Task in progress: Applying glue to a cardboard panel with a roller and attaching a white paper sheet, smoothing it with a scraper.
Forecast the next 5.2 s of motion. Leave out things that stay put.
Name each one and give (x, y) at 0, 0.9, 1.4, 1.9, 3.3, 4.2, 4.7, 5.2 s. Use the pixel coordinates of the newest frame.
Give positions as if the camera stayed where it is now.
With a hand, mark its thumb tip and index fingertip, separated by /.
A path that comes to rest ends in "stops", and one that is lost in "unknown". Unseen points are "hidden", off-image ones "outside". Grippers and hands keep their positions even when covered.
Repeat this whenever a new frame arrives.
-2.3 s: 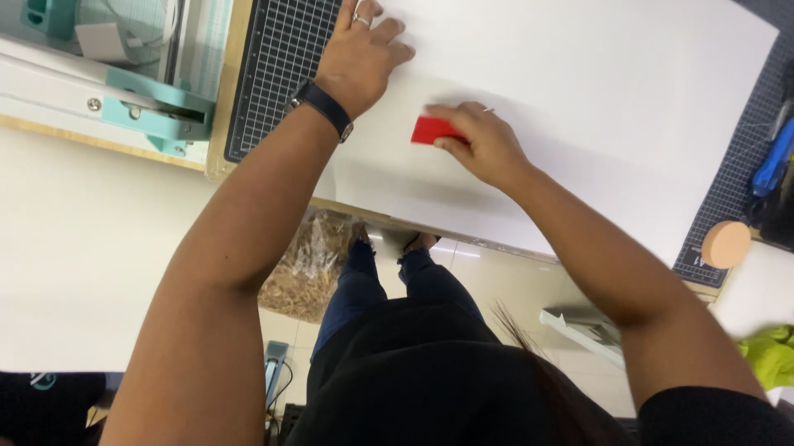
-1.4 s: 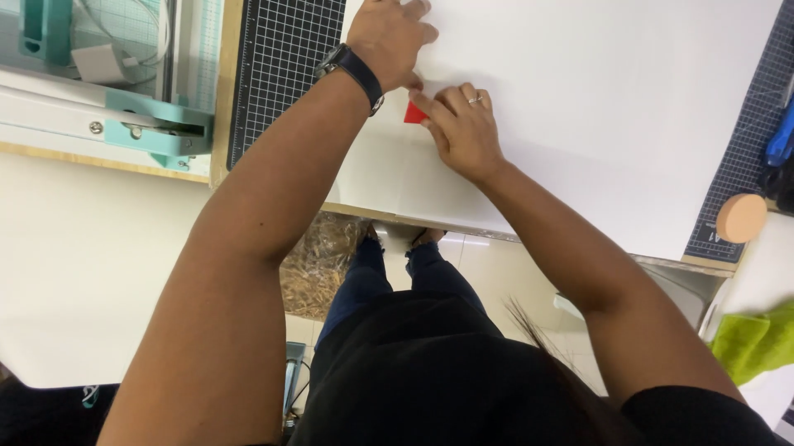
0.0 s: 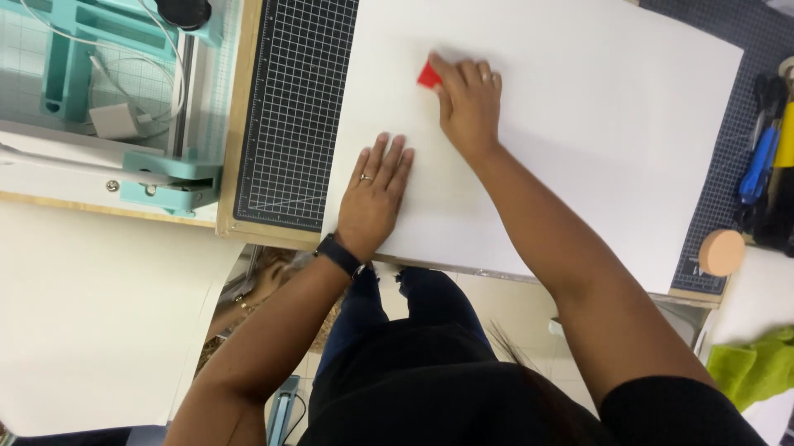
red plastic scraper: (433, 73) outside outside outside outside (350, 180) (361, 174) (381, 128)
left hand: (396, 182)/(412, 151) (442, 101)/(426, 54) (462, 100)/(451, 58) (465, 101)/(454, 57) (387, 240)/(388, 205) (369, 251)/(376, 224) (368, 252)/(378, 221) (363, 248)/(375, 219)
right hand: (443, 84)/(434, 59) outside outside outside (398, 3)/outside (359, 187)/(347, 163) (371, 177)/(362, 155) (399, 144)/(376, 122)

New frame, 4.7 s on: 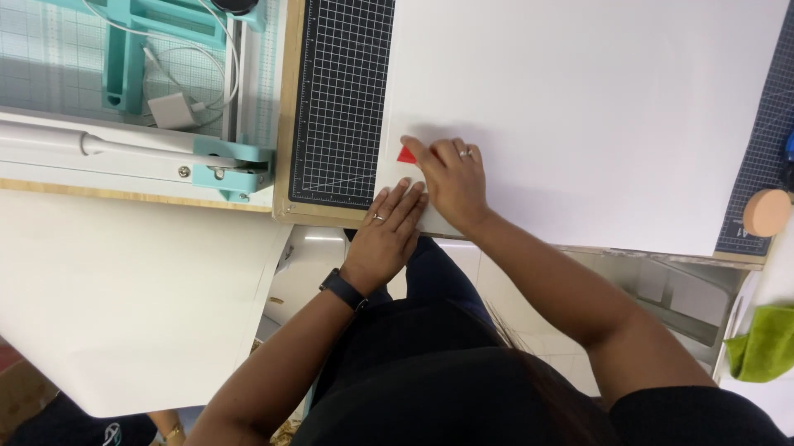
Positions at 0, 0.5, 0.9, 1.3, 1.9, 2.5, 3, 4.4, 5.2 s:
red plastic scraper: (411, 152) (429, 106) (468, 127) (469, 155) (470, 174) (472, 108) hidden (447, 153) (473, 141)
large white paper sheet: (571, 102) (571, 102) (571, 102) (573, 115) (571, 121) stops
left hand: (419, 230)/(429, 198) (417, 224)/(429, 196) (440, 149)/(447, 117) (467, 111)/(480, 76) (468, 110)/(480, 76) (445, 96)/(447, 57) (440, 94)/(445, 57) (461, 102)/(471, 68) (460, 106)/(473, 74)
right hand: (421, 155)/(412, 134) (447, 121)/(424, 100) (478, 139)/(466, 116) (482, 158)/(466, 141) (486, 170)/(467, 155) (494, 115)/(471, 93) unknown

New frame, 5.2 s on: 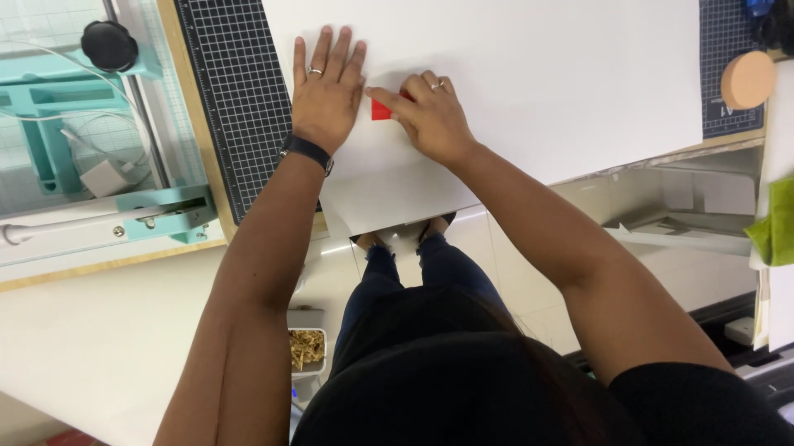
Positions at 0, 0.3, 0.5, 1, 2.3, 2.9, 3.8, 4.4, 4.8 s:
red plastic scraper: (385, 108) (390, 109) (395, 134) (473, 80) outside outside (573, 74) (649, 69) (637, 25)
left hand: (363, 78)/(364, 41) (365, 77)/(363, 43) (365, 79)/(364, 46) (417, 58)/(419, 20) (519, 39)/outside (536, 34)/outside (531, 36)/outside (579, 20)/outside (591, 3)/outside
right hand: (400, 110)/(372, 96) (410, 108)/(377, 99) (417, 126)/(380, 122) (490, 96)/(485, 58) outside outside (582, 96)/(590, 58) (645, 83)/(672, 50) (633, 40)/(664, 2)

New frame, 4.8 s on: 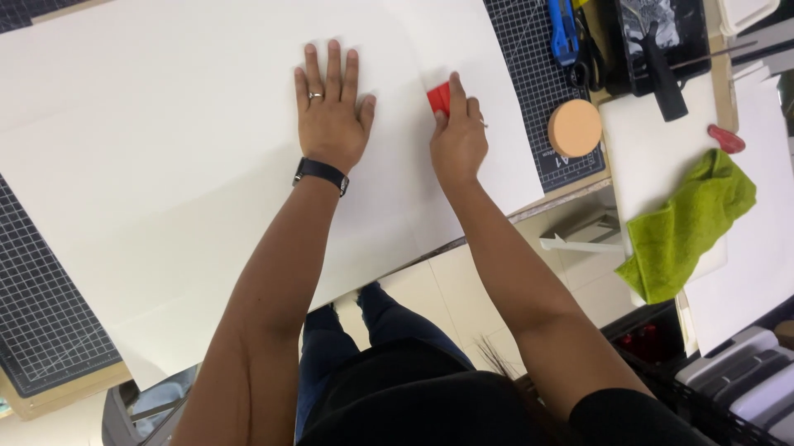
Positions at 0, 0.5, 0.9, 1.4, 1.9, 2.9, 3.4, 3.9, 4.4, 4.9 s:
red plastic scraper: (442, 99) outside (464, 103) (418, 78) outside outside (330, 1) (328, 7) (327, 14) (358, 80)
left hand: (373, 93)/(354, 49) (372, 92)/(354, 48) (368, 92)/(352, 49) (366, 92)/(351, 49) (368, 92)/(351, 48) (366, 92)/(350, 48) (368, 92)/(351, 48) (365, 93)/(352, 52) (333, 98)/(332, 68) (322, 109)/(311, 77)
right hand: (443, 112)/(459, 75) (407, 18)/outside (459, 113)/(458, 92) (426, 81)/(418, 70) outside outside (338, 2)/outside unknown

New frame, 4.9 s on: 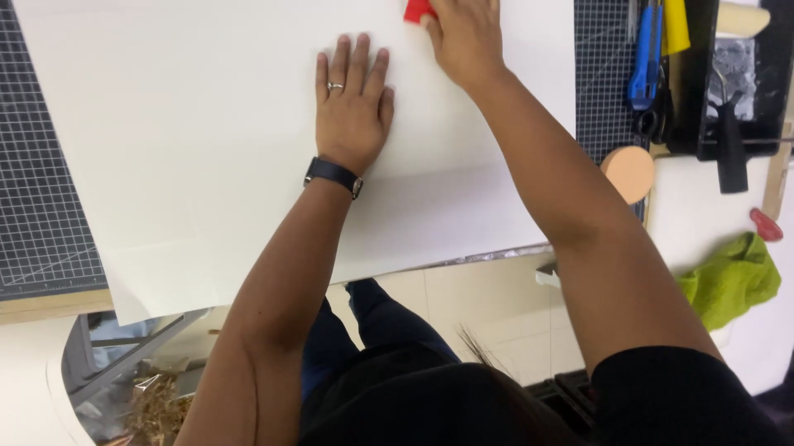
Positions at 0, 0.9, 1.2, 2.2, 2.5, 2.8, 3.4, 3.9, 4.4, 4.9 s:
red plastic scraper: (432, 63) (452, 192) (468, 189) (476, 163) (478, 155) (499, 177) (490, 120) (420, 136) (303, 164) (242, 200)
left hand: (388, 83)/(387, 46) (391, 85)/(390, 47) (391, 86)/(390, 48) (389, 83)/(391, 47) (390, 84)/(390, 47) (388, 96)/(388, 53) (218, 289)/(188, 246) (194, 315)/(175, 273) (180, 318)/(171, 283) (191, 266)/(181, 228)

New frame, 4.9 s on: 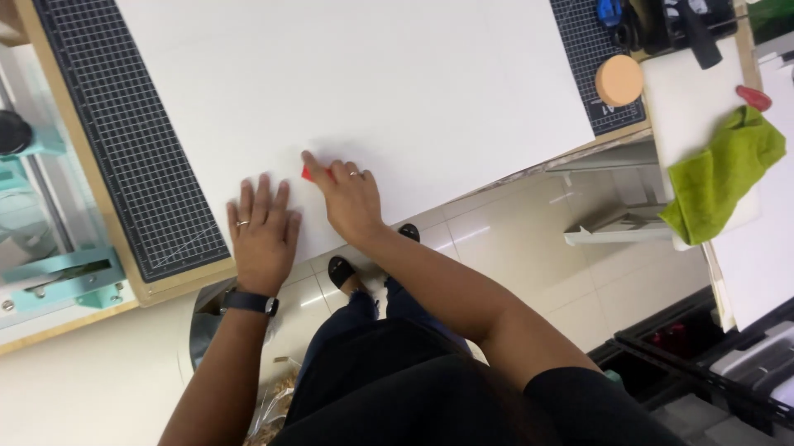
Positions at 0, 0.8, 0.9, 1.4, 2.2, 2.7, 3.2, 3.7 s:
red plastic scraper: (314, 172) (229, 86) (210, 40) (201, 40) (194, 182) (216, 219) (330, 138) (559, 71)
left hand: (297, 214)/(286, 183) (282, 238)/(265, 206) (277, 240)/(258, 209) (272, 240)/(252, 209) (283, 242)/(264, 212) (278, 266)/(262, 243) (272, 266)/(261, 240) (254, 242)/(248, 227)
right hand: (346, 170)/(343, 153) (256, 96)/(217, 79) (252, 48)/(197, 21) (227, 54)/(199, 4) (211, 178)/(172, 163) (236, 224)/(203, 198) (345, 158)/(332, 126) (557, 84)/(579, 51)

